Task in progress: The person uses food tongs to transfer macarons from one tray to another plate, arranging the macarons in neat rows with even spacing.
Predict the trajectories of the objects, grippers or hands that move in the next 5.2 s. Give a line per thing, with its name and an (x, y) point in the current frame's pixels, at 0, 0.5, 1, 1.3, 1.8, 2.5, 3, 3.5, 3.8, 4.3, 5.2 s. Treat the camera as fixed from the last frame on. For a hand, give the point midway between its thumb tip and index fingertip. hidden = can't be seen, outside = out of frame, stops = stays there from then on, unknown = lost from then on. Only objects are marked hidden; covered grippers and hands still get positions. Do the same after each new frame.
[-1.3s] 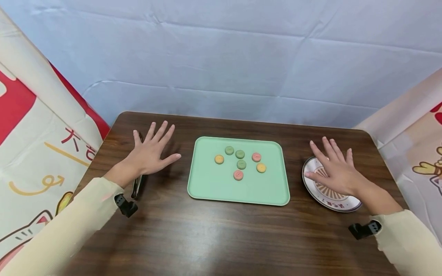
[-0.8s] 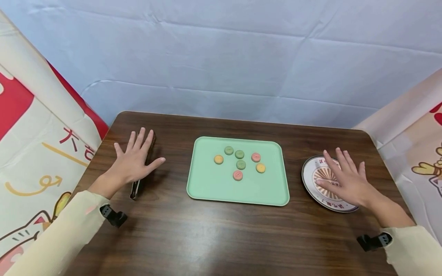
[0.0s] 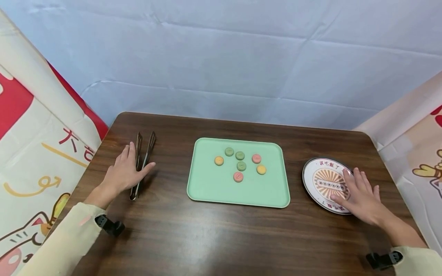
metal food tongs: (141, 165) (141, 165) (140, 164) (138, 164) (135, 159) (135, 158) (138, 158) (139, 153) (141, 152) (145, 151) (160, 151)
left hand: (149, 152) (148, 158) (145, 161) (144, 161) (138, 160) (142, 157) (147, 156) (148, 152) (150, 151) (154, 150) (171, 150)
right hand: (343, 180) (344, 187) (346, 190) stops

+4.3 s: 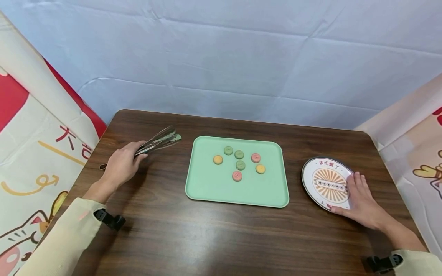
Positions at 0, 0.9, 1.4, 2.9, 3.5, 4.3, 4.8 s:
metal food tongs: (142, 150) (158, 150) (171, 150) (186, 154) (190, 155) stops
left hand: (152, 148) (169, 149) (180, 150) (194, 155) (198, 156) (200, 156) unknown

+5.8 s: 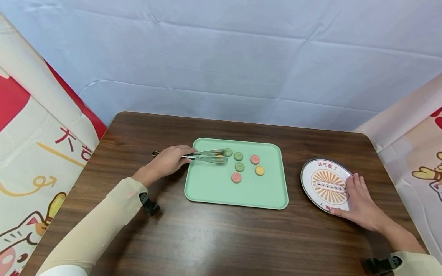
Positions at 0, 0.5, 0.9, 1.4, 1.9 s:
metal food tongs: (191, 156) (194, 154) (196, 152) (202, 150) (209, 147)
yellow macaron: (219, 156) (222, 154) (225, 152) (230, 150) (237, 148)
left hand: (200, 156) (202, 154) (204, 153) (209, 151) (216, 149)

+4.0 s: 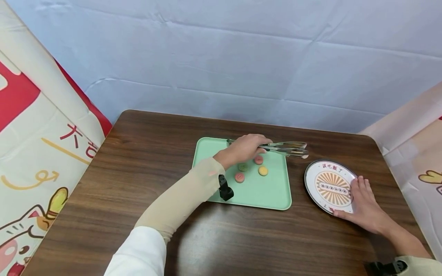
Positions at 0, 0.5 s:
metal food tongs: (268, 146) (280, 148)
yellow macaron: (296, 150) (308, 151)
left hand: (274, 147) (285, 148)

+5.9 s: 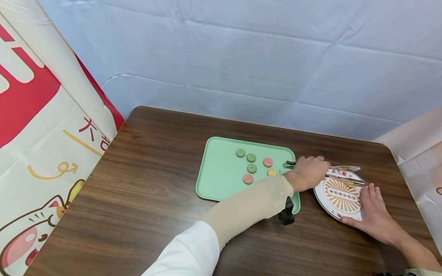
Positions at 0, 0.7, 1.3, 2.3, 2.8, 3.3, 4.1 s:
metal food tongs: (327, 170) (326, 168) (328, 168) (308, 163) (293, 161) (277, 161) (255, 155)
left hand: (331, 175) (333, 172) (336, 173) (312, 166) (298, 164) (283, 162) (263, 158)

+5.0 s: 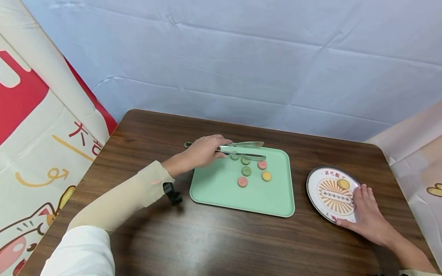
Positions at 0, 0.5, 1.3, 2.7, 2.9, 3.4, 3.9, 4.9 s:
metal food tongs: (226, 148) (213, 147) (204, 149) (204, 152) (205, 151) stops
left hand: (235, 150) (222, 148) (213, 150) (212, 152) (213, 152) (215, 152) stops

